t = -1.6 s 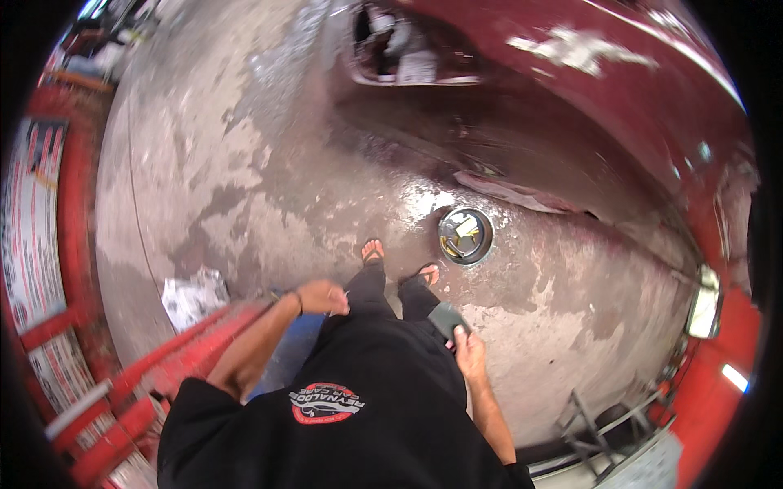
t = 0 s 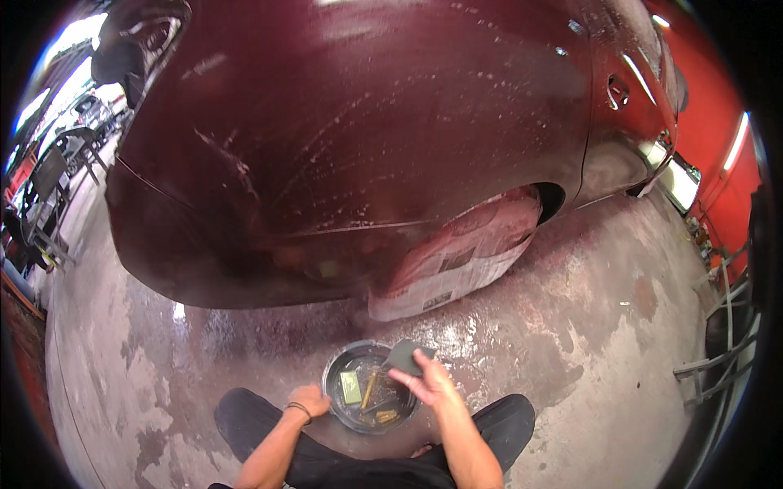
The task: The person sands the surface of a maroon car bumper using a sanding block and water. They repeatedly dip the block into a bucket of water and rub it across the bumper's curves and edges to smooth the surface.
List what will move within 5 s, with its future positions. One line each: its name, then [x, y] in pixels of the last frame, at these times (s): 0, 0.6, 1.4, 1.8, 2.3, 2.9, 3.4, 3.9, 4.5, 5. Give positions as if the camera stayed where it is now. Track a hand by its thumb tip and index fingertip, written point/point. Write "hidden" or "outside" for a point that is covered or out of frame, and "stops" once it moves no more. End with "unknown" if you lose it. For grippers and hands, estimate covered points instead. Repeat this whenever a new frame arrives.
dark gray sandpaper pad with yellow backing block: [407, 358] [391, 93] [539, 51] [577, 110] [575, 155] [575, 198] [565, 209] [508, 184] [284, 206] [190, 153]
left hand: [327, 393]/[318, 387] [232, 113]/[253, 72] [254, 79]/[260, 26] [352, 77]/[388, 22] [348, 87]/[378, 24] [375, 80]/[400, 19] [373, 83]/[394, 21] [381, 88]/[398, 24] [149, 181]/[126, 145] [129, 173]/[126, 163]
right hand: [419, 346]/[410, 344] [352, 113]/[375, 58] [516, 36]/[547, 31] [544, 97]/[567, 82] [545, 150]/[566, 132] [573, 187]/[581, 181] [567, 202]/[567, 201] [502, 178]/[530, 157] [263, 226]/[286, 182] [198, 189]/[173, 148]

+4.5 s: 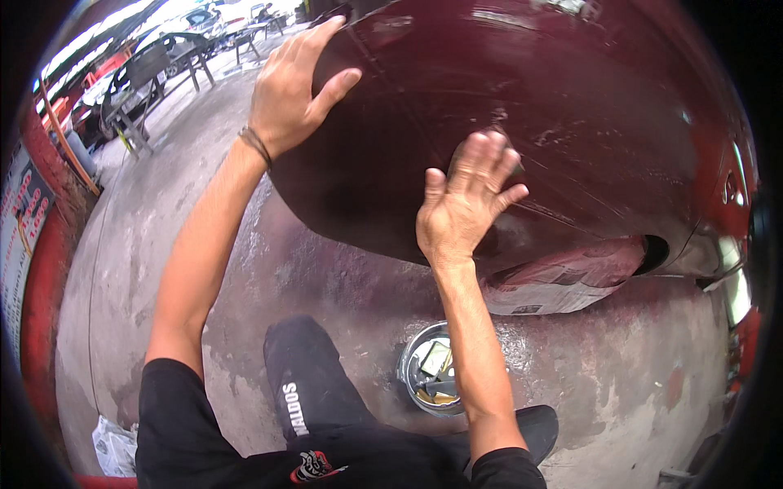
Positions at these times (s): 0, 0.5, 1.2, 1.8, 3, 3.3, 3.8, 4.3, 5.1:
dark gray sandpaper pad with yellow backing block: [485, 163] [418, 68] [584, 86] [614, 27] [584, 16] [585, 71] [644, 148] [635, 208] [608, 218]
left hand: [357, 70]/[346, 21] [329, 53]/[315, 44] [308, 54]/[313, 41] [318, 50]/[322, 44] [303, 49]/[306, 48] [302, 33]/[305, 45] [323, 30]/[324, 36] [293, 36]/[305, 31] [307, 40]/[314, 36]
right hand: [452, 173]/[497, 141] [405, 106]/[395, 54] [564, 82]/[577, 43] [586, 10]/outside [574, 13]/outside [560, 70]/[588, 45] [629, 132]/[658, 126] [630, 194]/[652, 188] [601, 198]/[620, 207]

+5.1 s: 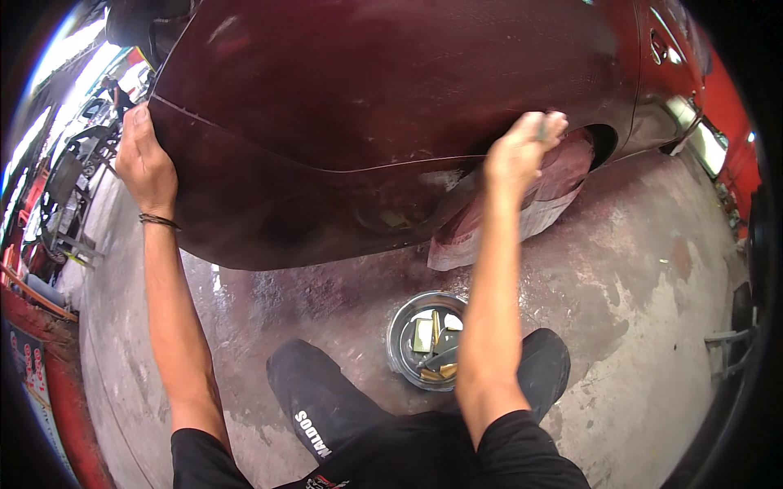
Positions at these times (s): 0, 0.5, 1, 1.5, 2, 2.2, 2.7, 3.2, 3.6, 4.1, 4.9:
dark gray sandpaper pad with yellow backing block: [541, 131] [476, 134] [472, 152] [552, 132] [614, 114] [535, 121] [534, 114] [504, 260] [441, 343] [445, 295] [284, 96]
left hand: [144, 109]/[155, 98] [147, 109]/[162, 95] [136, 111]/[151, 93] [129, 108]/[146, 90] [130, 111]/[137, 97] [115, 130]/[119, 116] [118, 132]/[121, 115] [264, 239]/[258, 213] [436, 359]/[427, 340] [426, 315]/[438, 305] [302, 111]/[357, 75]
right hand: [521, 112]/[552, 113] [435, 124]/[484, 97] [437, 147]/[478, 112] [530, 130]/[557, 110] [595, 101]/[613, 95] [518, 135]/[544, 101] [523, 135]/[542, 97] [515, 267]/[505, 268] [435, 347]/[435, 331] [460, 290]/[451, 287] [439, 310]/[443, 284]

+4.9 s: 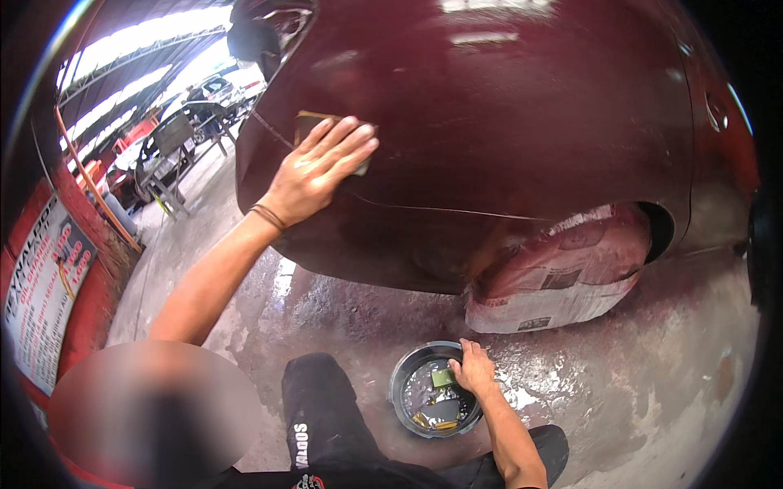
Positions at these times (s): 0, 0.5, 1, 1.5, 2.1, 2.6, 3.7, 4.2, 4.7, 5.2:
dark gray sandpaper pad with yellow backing block: [333, 141] [492, 125] [558, 138] [583, 106] [563, 64] [524, 36] [608, 86] [495, 257] [446, 387] [529, 315]
left hand: [346, 154]/[385, 133] [486, 155]/[529, 159] [533, 172]/[573, 179] [566, 134]/[603, 145] [533, 84]/[576, 91] [497, 34]/[547, 42] [597, 80]/[628, 89] [485, 280]/[520, 272] [448, 389]/[451, 386] [455, 304]/[460, 295]
right hand: [454, 362]/[467, 340] [451, 360]/[462, 338] [440, 361]/[451, 341] [436, 364]/[449, 342] [442, 365]/[454, 341] [442, 364]/[453, 342] [443, 366]/[452, 345] [463, 359]/[469, 341] [470, 371]/[474, 360] [529, 317]/[527, 310]

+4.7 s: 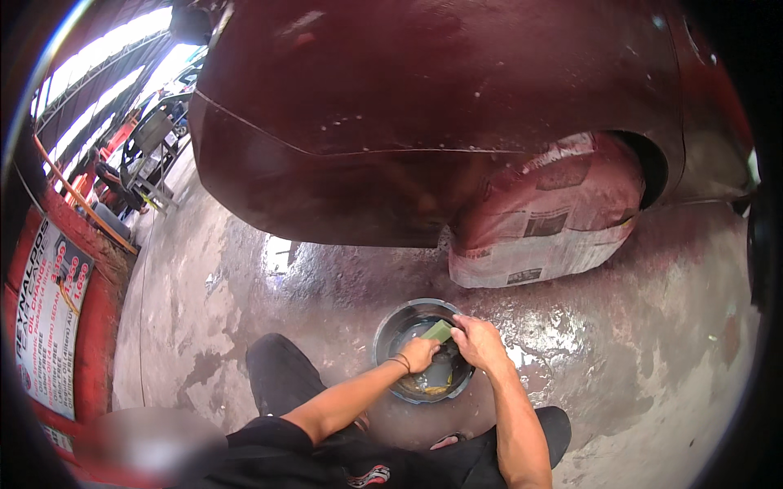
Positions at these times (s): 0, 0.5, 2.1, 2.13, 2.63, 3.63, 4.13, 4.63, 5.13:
dark gray sandpaper pad with yellow backing block: [433, 348] [509, 266] outside outside [670, 121] [655, 192] [567, 103] [495, 120] [402, 121]
left hand: [435, 350]/[439, 347] [419, 255]/[425, 245] [399, 12]/outside [395, 11]/outside [577, 51]/[600, 10] [579, 71]/[600, 37] [575, 64]/[599, 38] [397, 324]/[385, 303] [431, 320]/[431, 297]
right hand: [453, 330]/[457, 318] [508, 267]/[507, 260] [612, 17]/outside outside [658, 133]/[669, 109] [649, 195]/[659, 192] [590, 126]/[586, 84] [517, 140]/[494, 108] [442, 140]/[402, 121]

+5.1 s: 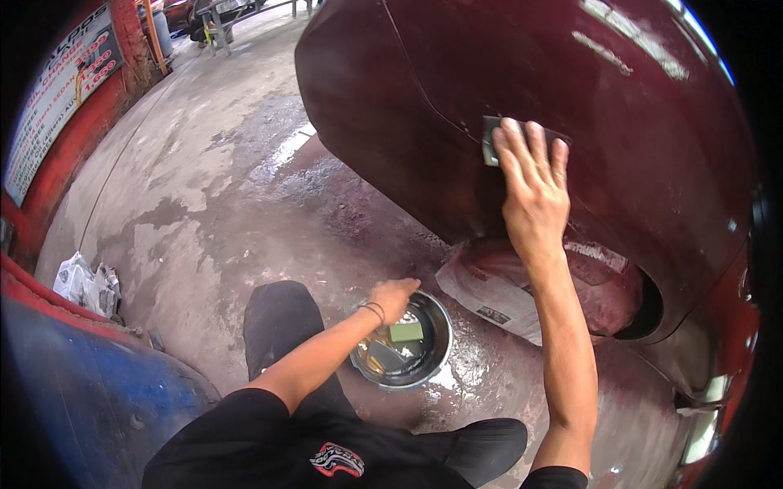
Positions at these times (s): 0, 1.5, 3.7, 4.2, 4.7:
dark gray sandpaper pad with yellow backing block: [519, 143] [406, 12] [538, 33] outside [587, 32]
left hand: [403, 301]/[415, 282] [435, 327]/[440, 300] [421, 306]/[426, 298] stops
right hand: [535, 182]/[519, 144] [436, 41]/[391, 8] [569, 70]/[543, 27] [594, 43]/[582, 5] [593, 66]/[578, 24]

